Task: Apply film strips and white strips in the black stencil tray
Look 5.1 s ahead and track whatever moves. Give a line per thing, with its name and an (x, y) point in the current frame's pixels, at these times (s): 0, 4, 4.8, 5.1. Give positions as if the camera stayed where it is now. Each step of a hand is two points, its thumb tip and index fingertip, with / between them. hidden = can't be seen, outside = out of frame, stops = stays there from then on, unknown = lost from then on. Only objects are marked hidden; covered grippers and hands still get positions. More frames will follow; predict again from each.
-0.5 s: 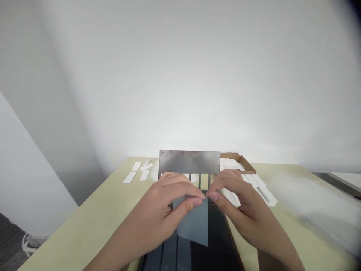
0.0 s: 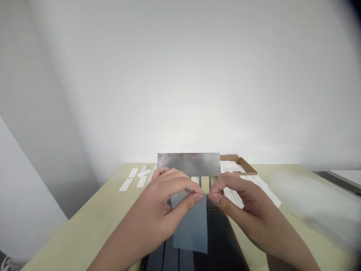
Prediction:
translucent film strip: (190, 239) (184, 232) outside outside
translucent film strip: (193, 214) (196, 214) outside outside
left hand: (197, 194)/(202, 202) (193, 184)/(193, 174) outside outside

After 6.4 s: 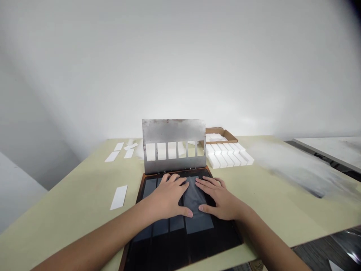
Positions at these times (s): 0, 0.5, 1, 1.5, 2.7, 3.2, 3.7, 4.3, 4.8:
left hand: (194, 218)/(191, 187) (194, 217)/(192, 187) (195, 214)/(190, 188) (194, 210)/(190, 187) (190, 190)/(188, 184) (188, 187)/(186, 181) (187, 187)/(186, 180) (187, 186)/(186, 180) (142, 184)/(147, 166)
right hand: (199, 211)/(195, 184) (202, 210)/(196, 183) (202, 211)/(196, 184) (203, 211)/(197, 185) (202, 200)/(199, 188) stops

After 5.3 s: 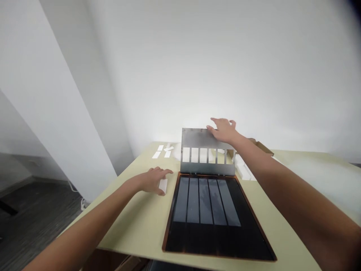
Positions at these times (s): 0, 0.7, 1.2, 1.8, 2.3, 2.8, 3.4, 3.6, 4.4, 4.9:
slotted metal stencil lid: (208, 150) hidden hidden (209, 146) (208, 149) (208, 149) (208, 149) (208, 149) (208, 208) (208, 151)
white strip: (163, 186) (156, 167) (156, 167) (157, 168) (158, 170) stops
left hand: (167, 190)/(170, 176) (152, 164)/(157, 159) unknown

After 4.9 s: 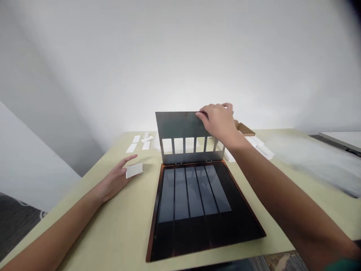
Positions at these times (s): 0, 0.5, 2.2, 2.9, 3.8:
slotted metal stencil lid: (193, 138) (188, 136) hidden (196, 198) (201, 200)
white strip: (134, 170) (135, 173) (134, 173) (131, 173) (169, 190)
left hand: (127, 166)/(137, 156) (127, 168)/(137, 158) (125, 171)/(136, 159) (125, 169)/(135, 156) (169, 201)/(181, 172)
right hand: (198, 114)/(200, 117) (191, 177)/(190, 157) unknown

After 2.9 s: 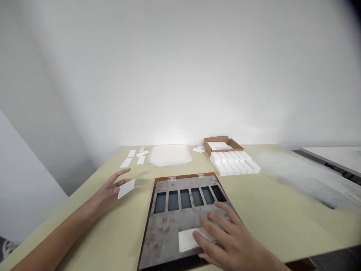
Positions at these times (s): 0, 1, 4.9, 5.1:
white strip: (126, 188) (162, 205) (161, 210) (161, 210)
left hand: (121, 184)/(131, 170) (161, 216)/(174, 186) (138, 167)/(137, 155) (129, 192)/(119, 157)
right hand: (203, 248)/(198, 237) (250, 236)/(246, 218) unknown

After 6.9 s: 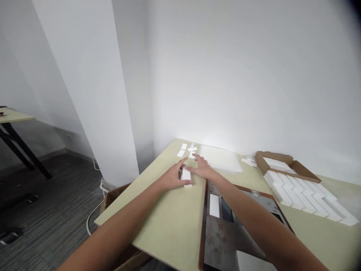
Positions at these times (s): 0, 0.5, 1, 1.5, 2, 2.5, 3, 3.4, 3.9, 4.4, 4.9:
white strip: hidden hidden hidden hidden (187, 169) (190, 163) (190, 159) (194, 156) (209, 165) (234, 204) (245, 210)
left hand: (188, 174)/(188, 167) (189, 174)/(189, 167) (188, 176)/(188, 167) (179, 164)/(179, 156) (181, 164)/(180, 157) (182, 164)/(181, 158) (187, 165)/(186, 162) (179, 160)/(178, 157) (170, 155)/(168, 152) (174, 156)/(171, 154) (176, 157)/(172, 154)
right hand: (192, 162)/(195, 158) (189, 164)/(192, 159) (188, 167)/(189, 161) (185, 184)/(180, 162) (187, 172)/(185, 163) (189, 166)/(188, 157) (186, 168)/(191, 147) (194, 162)/(195, 147) (223, 164)/(196, 154) (241, 223)/(228, 180) (252, 225)/(236, 188)

